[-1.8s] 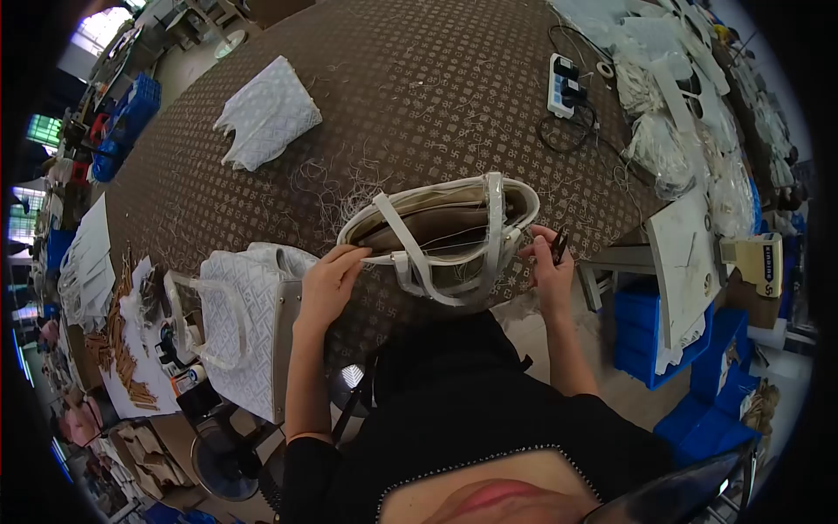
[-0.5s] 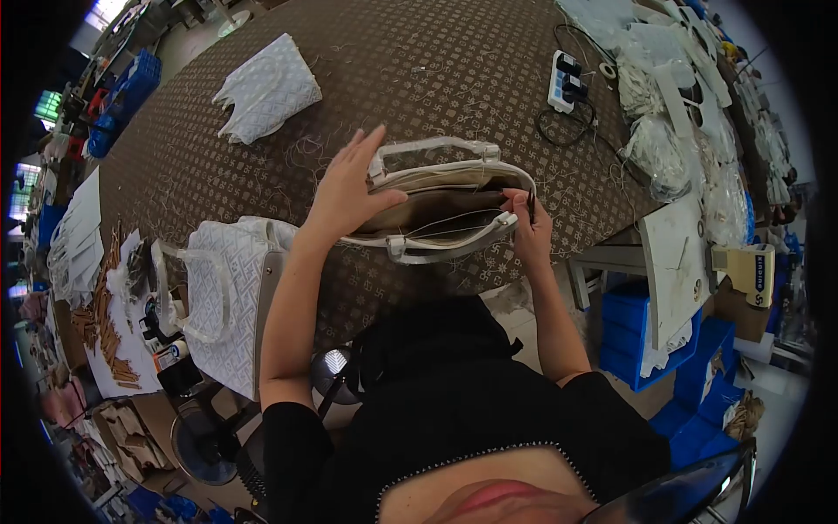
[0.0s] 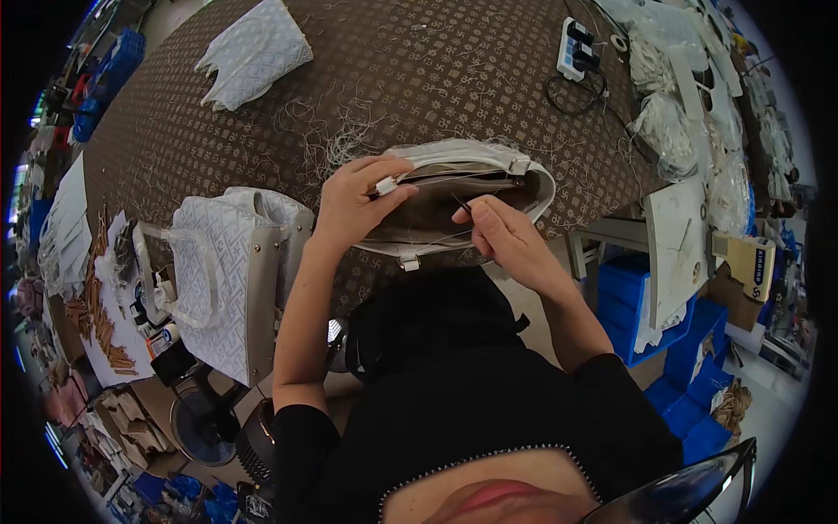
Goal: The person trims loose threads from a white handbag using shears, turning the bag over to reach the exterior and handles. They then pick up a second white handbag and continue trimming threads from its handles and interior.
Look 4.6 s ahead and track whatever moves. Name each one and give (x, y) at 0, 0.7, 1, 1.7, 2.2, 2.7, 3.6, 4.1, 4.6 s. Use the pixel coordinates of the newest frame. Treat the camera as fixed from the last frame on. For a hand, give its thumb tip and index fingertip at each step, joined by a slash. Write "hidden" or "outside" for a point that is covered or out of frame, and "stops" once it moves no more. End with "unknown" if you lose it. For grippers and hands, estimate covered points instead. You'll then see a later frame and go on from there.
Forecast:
white patterned handbag: (452, 203) (446, 200) (445, 197) (447, 190) (446, 179) (444, 162) (438, 165) (439, 180) (438, 216)
small black thread shears: (467, 208) (459, 189) (461, 190) (473, 202) (505, 195) (479, 218) (551, 176) (541, 181) (537, 183)
left hand: (409, 184)/(406, 162) (413, 183)/(412, 180) (412, 179)/(411, 173) (413, 192)/(388, 136) (451, 216)/(438, 212) (442, 193)/(434, 194) (346, 173)/(344, 155) (363, 133)/(370, 144) (356, 183)/(375, 201)
right hand: (482, 204)/(460, 221) (464, 176)/(452, 204) (468, 177)/(458, 206) (488, 199)/(468, 222) (520, 169)/(485, 194) (487, 193)/(466, 225) (530, 164)/(530, 148) (520, 176)/(514, 179) (529, 183)/(515, 169)

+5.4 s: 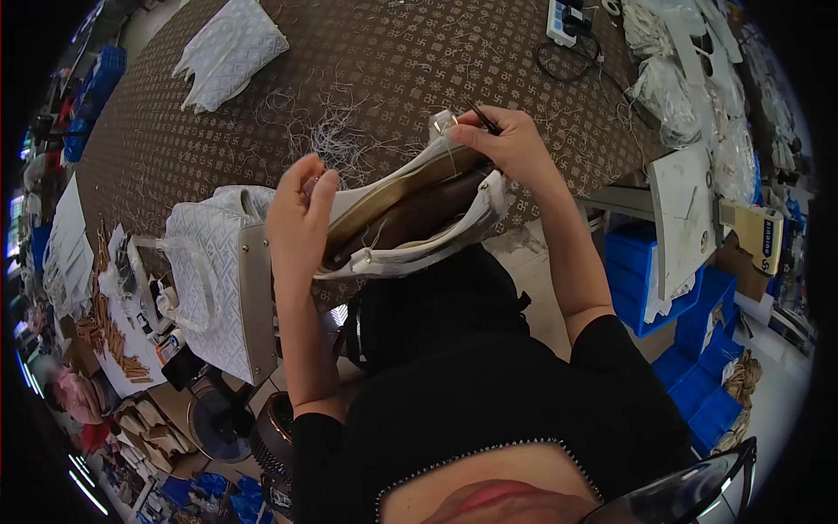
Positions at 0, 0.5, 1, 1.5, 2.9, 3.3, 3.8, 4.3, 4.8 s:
white patterned handbag: (409, 212) (413, 224) (425, 242) (428, 250) (426, 254) (426, 254) (425, 252) (422, 234) (402, 240)
small black thread shears: (487, 122) (476, 123) (495, 186) (472, 204) (470, 203) (468, 204) (526, 189) (510, 198) (504, 197)
left hand: (327, 173)/(320, 166) (445, 166)/(430, 143) (448, 154)/(447, 174) (436, 167)/(447, 185) (434, 168)/(448, 183) (437, 167)/(449, 183) (436, 162)/(445, 181) (436, 179)/(422, 155) (455, 234)/(505, 261)
right hand: (455, 130)/(459, 126) (488, 120)/(473, 123) (496, 182)/(490, 188) (478, 210)/(481, 194) (479, 209)/(482, 201) (476, 208)/(479, 199) (536, 174)/(533, 160) (510, 193)/(513, 182) (508, 185)/(492, 170)

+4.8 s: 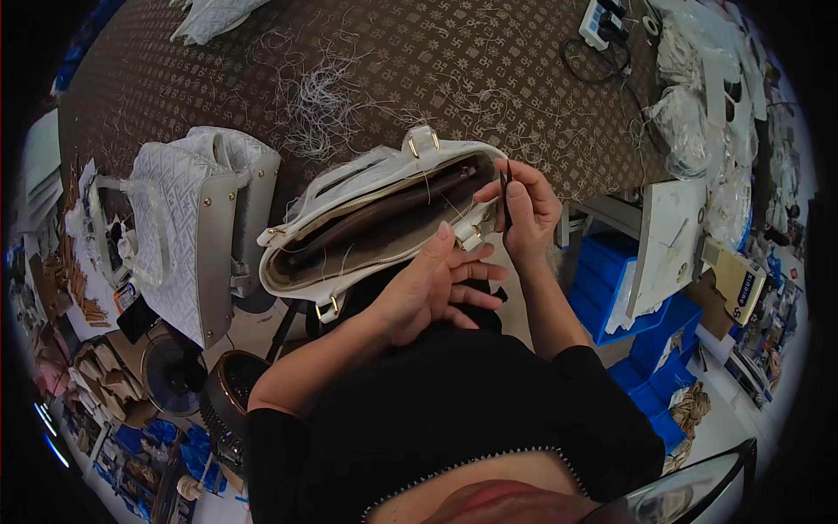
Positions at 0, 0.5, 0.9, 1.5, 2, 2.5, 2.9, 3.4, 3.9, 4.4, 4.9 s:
white patterned handbag: (382, 220) (385, 215) (380, 213) (378, 213) (377, 214) (377, 214) (376, 214) (366, 215) (349, 218) (361, 209) (363, 202)
small black thread shears: (507, 194) (517, 214) (495, 238) (491, 240) (487, 237) (504, 228) (495, 237) (486, 226) (488, 227) (380, 292) (376, 290)
left hand: (445, 225)/(492, 262) (490, 250)/(497, 240) (489, 249)/(498, 245) (484, 249)/(492, 245) (486, 250)/(493, 246) (485, 248)/(491, 240) (486, 249)/(495, 245) (473, 263)/(483, 257) (303, 292)/(338, 302) (350, 301)/(366, 291) (360, 303)/(368, 282)
right hand: (515, 182)/(499, 160) (523, 204)/(508, 190) (507, 244)/(498, 229) (502, 247)/(496, 225) (492, 244)/(488, 225) (520, 231)/(510, 209) (499, 241)/(497, 227) (459, 249)/(457, 224) (460, 241)/(460, 220) (396, 295)/(386, 270) (395, 290)/(378, 275)

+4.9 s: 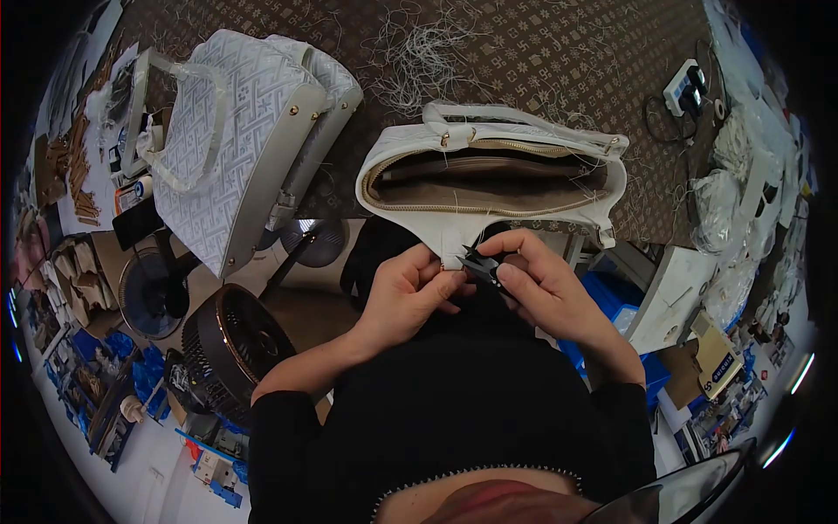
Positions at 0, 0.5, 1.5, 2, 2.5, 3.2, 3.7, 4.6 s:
white patterned handbag: (490, 176) (493, 175) (506, 169) (508, 172) (554, 169) (533, 180) (504, 173) (512, 167)
small black thread shears: (482, 266) (484, 264) (663, 312) (626, 217) (647, 197) (643, 212) (637, 231) (639, 229)
left hand: (456, 274)/(462, 255) (460, 277)/(465, 255) (455, 258)/(437, 238) (382, 130)/(373, 127) (523, 123)/(599, 81) (424, 119)/(479, 155) (491, 243)/(501, 232) (481, 246)/(489, 236)
right hand: (505, 273)/(487, 252) (505, 268)/(489, 249) (635, 267)/(643, 243) (620, 198)/(610, 182) (632, 178)/(630, 159) (622, 195)/(620, 181) (613, 218)/(613, 208) (620, 215)/(619, 202)

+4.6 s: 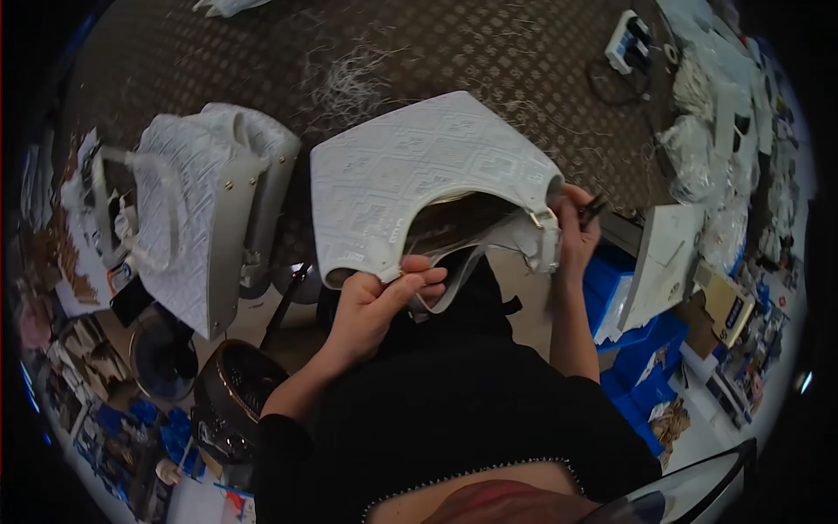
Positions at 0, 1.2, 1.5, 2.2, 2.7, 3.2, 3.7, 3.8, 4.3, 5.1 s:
white patterned handbag: (435, 186) (391, 193) (386, 190) (373, 190) (373, 178) (377, 174) (382, 175) (382, 175) (428, 168) (393, 159)
small black thread shears: (592, 210) (437, 235) (440, 227) (410, 169) (414, 174) (415, 179) (416, 180) (420, 187) (442, 229) (510, 236)
left hand: (411, 276)/(423, 261) (364, 275)/(385, 272) (365, 275)/(383, 271) (359, 245)/(373, 231) (360, 236)/(378, 224) (366, 239)/(381, 234) (370, 246)/(383, 237) (371, 246)/(383, 240) (384, 239)/(393, 219) (327, 235)/(332, 220)
right hand: (568, 200)/(564, 187) (418, 241)/(394, 214) (418, 236)/(397, 211) (392, 187)/(383, 174) (394, 189)/(384, 174) (397, 194)/(383, 175) (398, 203)/(386, 180) unknown

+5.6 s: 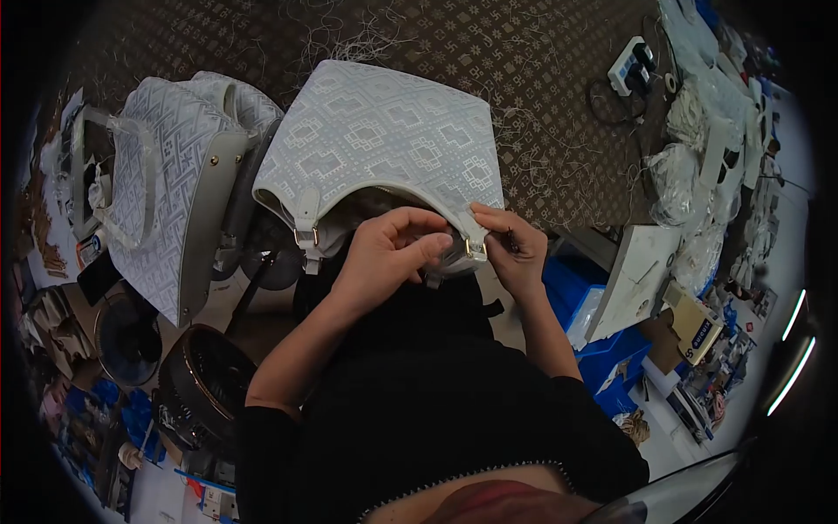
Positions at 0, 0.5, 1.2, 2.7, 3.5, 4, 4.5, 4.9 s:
white patterned handbag: (382, 157) (386, 156) (386, 150) (421, 162) (397, 130) (396, 126) (435, 74) (442, 67)
small black thread shears: (509, 242) (507, 243) (531, 194) (550, 160) (560, 145) (561, 142) (574, 75) (604, 100)
left hand: (442, 238)/(444, 223) (455, 249)/(454, 249) (249, 229)/(259, 196) outside/(329, 41) (249, 157)/(253, 152) (291, 185)/(303, 157) (329, 57)/(358, 56) outside/(383, 10)
right hand: (480, 235)/(480, 217) (476, 235)/(477, 218) (504, 200)/(499, 180) (518, 157)/(515, 140) (517, 148)/(521, 135) (518, 145)/(523, 133) (534, 72)/(536, 65) (575, 83)/(568, 75)

